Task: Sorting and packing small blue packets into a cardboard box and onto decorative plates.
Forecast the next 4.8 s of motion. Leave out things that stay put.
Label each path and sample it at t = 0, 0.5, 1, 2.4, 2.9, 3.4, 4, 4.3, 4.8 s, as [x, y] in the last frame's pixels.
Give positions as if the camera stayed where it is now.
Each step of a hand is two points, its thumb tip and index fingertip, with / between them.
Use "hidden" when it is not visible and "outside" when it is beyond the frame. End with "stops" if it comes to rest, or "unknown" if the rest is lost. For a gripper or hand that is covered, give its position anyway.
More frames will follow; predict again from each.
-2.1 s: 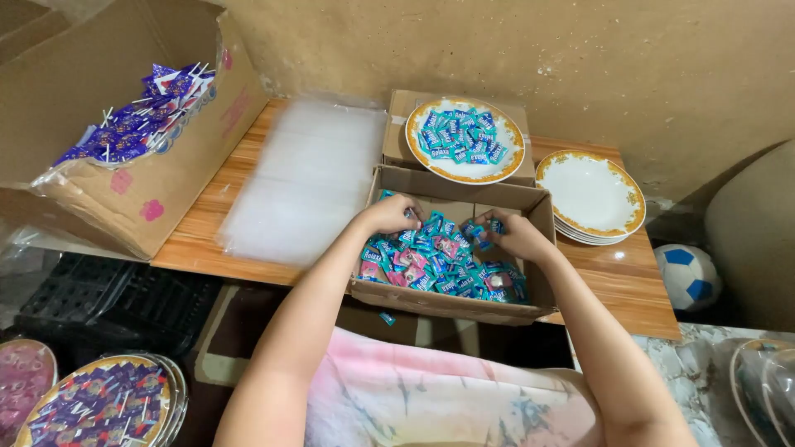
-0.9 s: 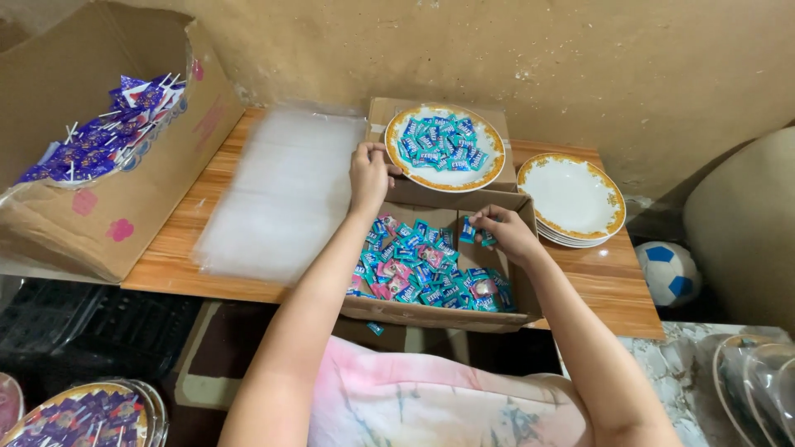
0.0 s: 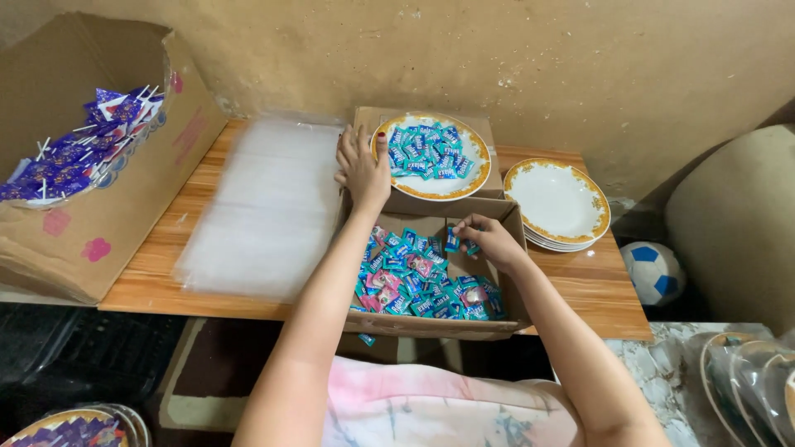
small bunch of blue candy packets: [456, 241] [453, 214] [468, 227] hidden hidden hidden hidden hidden hidden
left hand: [379, 133]/[364, 129] [428, 185]/[425, 179] [413, 180]/[416, 172] [420, 195]/[423, 187] [415, 179]/[410, 180] [397, 175]/[393, 170] [377, 314]/[394, 262] [391, 295]/[405, 256] [403, 278]/[412, 251]
right hand: [458, 232]/[458, 231] [457, 210]/[457, 207] [468, 230]/[459, 207] [459, 187]/[452, 189] [463, 179]/[465, 172] [448, 182]/[454, 160] [455, 324]/[447, 271] [431, 308]/[426, 266] [434, 273]/[433, 260]

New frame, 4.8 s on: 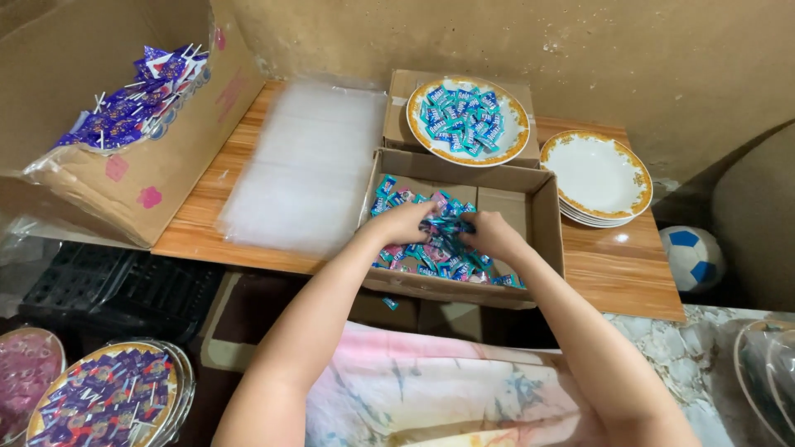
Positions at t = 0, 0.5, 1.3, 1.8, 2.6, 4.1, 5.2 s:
blue candy packet: hidden [489, 209] [487, 209] [485, 201] [480, 211] [492, 146] hidden
left hand: [430, 237]/[440, 212] [423, 218]/[428, 193] [395, 209]/[396, 208] [393, 211]/[396, 216] [420, 220]/[412, 219] [398, 266]/[409, 252] [440, 173]/[442, 171]
right hand: [461, 236]/[460, 223] [477, 220]/[479, 203] [490, 196]/[488, 205] [489, 198]/[487, 203] [484, 208]/[484, 212] [497, 151]/[495, 140] [454, 188]/[450, 174]

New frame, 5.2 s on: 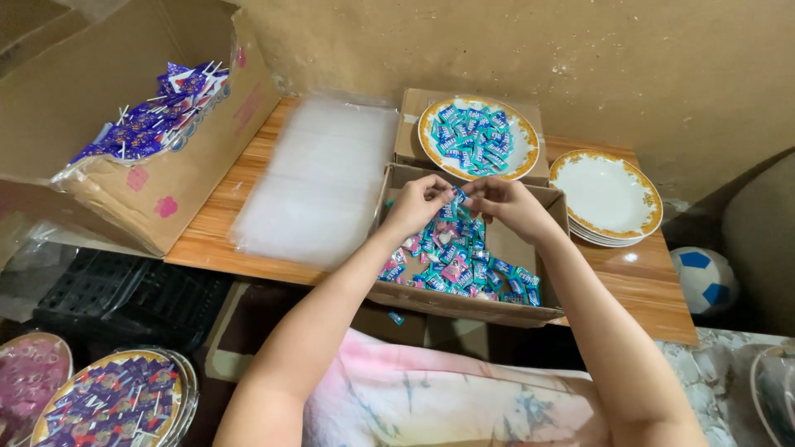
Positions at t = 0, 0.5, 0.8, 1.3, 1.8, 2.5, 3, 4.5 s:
blue candy packet: [457, 199] [456, 169] hidden hidden hidden hidden hidden hidden
blue candy packet: hidden hidden hidden hidden hidden [436, 201] [435, 205] [471, 207]
blue candy packet: hidden hidden hidden hidden hidden [494, 220] [502, 212] [495, 203]
left hand: [453, 192]/[455, 189] [443, 166]/[439, 161] [440, 161]/[440, 159] [441, 295]/[453, 242] [439, 258]/[446, 229] [440, 213]/[435, 207] [436, 216]/[443, 194] [466, 219]/[488, 198]
right hand: [468, 207]/[463, 193] [533, 171]/[535, 162] [528, 185]/[526, 183] [519, 302]/[517, 259] [462, 265]/[466, 226] [491, 223]/[484, 205] [491, 220]/[488, 205] [502, 193]/[500, 194]

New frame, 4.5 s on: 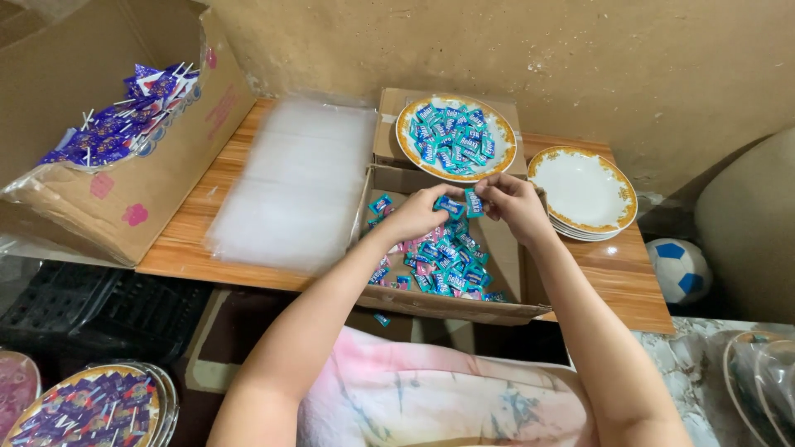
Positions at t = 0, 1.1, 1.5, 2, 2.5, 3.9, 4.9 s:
blue candy packet: hidden hidden hidden [464, 231] [488, 209] [482, 158] hidden
left hand: [443, 218]/[465, 196] [410, 197]/[414, 184] [386, 245]/[406, 222] [416, 232]/[433, 201] [397, 224]/[406, 213] [395, 134]/[393, 131] [421, 121]/[413, 113]
right hand: [479, 191]/[477, 192] [476, 248]/[480, 233] [440, 275]/[433, 233] [454, 247]/[459, 250] [474, 226]/[474, 230] [477, 161]/[485, 166] [490, 136]/[493, 135]

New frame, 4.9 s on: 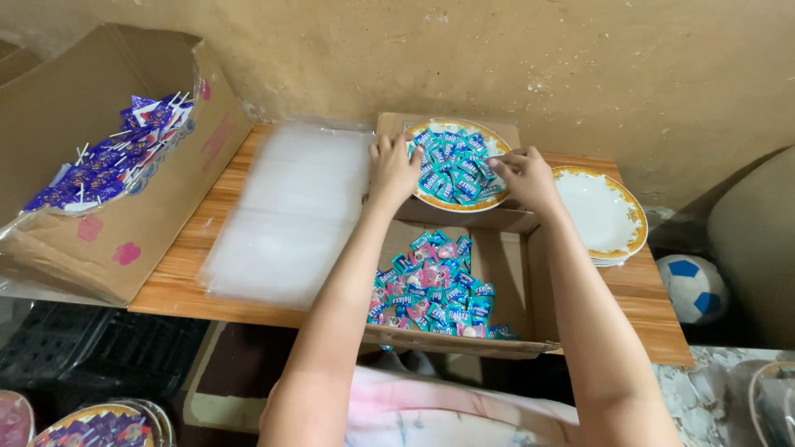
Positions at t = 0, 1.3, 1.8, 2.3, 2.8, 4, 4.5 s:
blue candy packet: hidden [477, 268] [489, 255] [480, 258] [478, 260] hidden hidden
left hand: [418, 150]/[410, 141] [423, 261]/[421, 252] [408, 260]/[412, 234] [421, 244]/[432, 231] [418, 191]/[412, 186] [436, 276]/[426, 260] [428, 287]/[427, 273]
right hand: [490, 164]/[494, 162] [468, 278]/[463, 267] [480, 270]/[481, 256] [491, 264]/[486, 255] [487, 265]/[479, 254] [463, 313]/[458, 277] [471, 294]/[459, 283]

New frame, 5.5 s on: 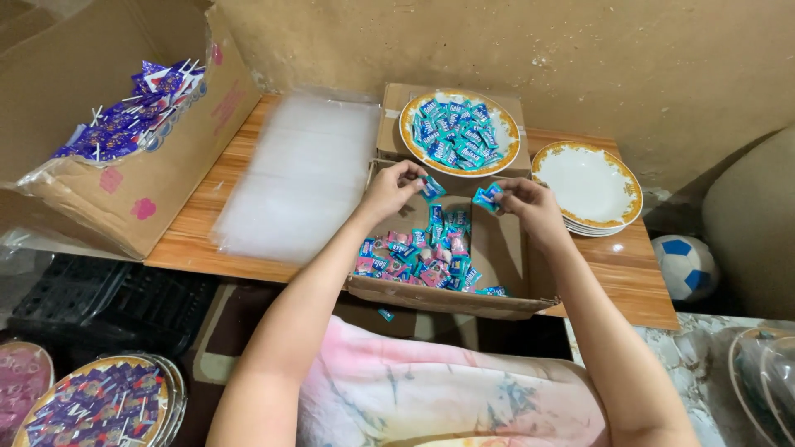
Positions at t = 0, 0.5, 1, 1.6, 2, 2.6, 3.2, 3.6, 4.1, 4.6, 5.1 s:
blue candy packet: [431, 189] [420, 168] [432, 173] hidden hidden hidden hidden hidden hidden hidden hidden
blue candy packet: [488, 197] [482, 157] hidden hidden hidden hidden hidden hidden hidden hidden hidden
blue candy packet: hidden hidden hidden hidden hidden hidden hidden [411, 209] [427, 196] [440, 149] [423, 129]
pair of blue candy packets: hidden hidden hidden hidden hidden hidden hidden [469, 213] [470, 205] [474, 205] [485, 180]
left hand: [424, 184]/[426, 174] [411, 161]/[411, 154] [423, 166]/[424, 157] [426, 154]/[431, 150] [436, 177]/[443, 166] [416, 286]/[431, 238] [415, 234]/[417, 222] [416, 221]/[427, 202] [421, 188]/[424, 184] [439, 145]/[435, 145] [430, 127]/[427, 126]
right hand: [499, 199]/[495, 184] [484, 156]/[486, 147] [466, 175]/[461, 163] [501, 154]/[507, 142] [502, 190]/[500, 190] [448, 289]/[446, 242] [451, 253]/[452, 237] [469, 226]/[465, 215] [482, 213]/[474, 213] [487, 211]/[480, 211] [495, 184]/[494, 176]

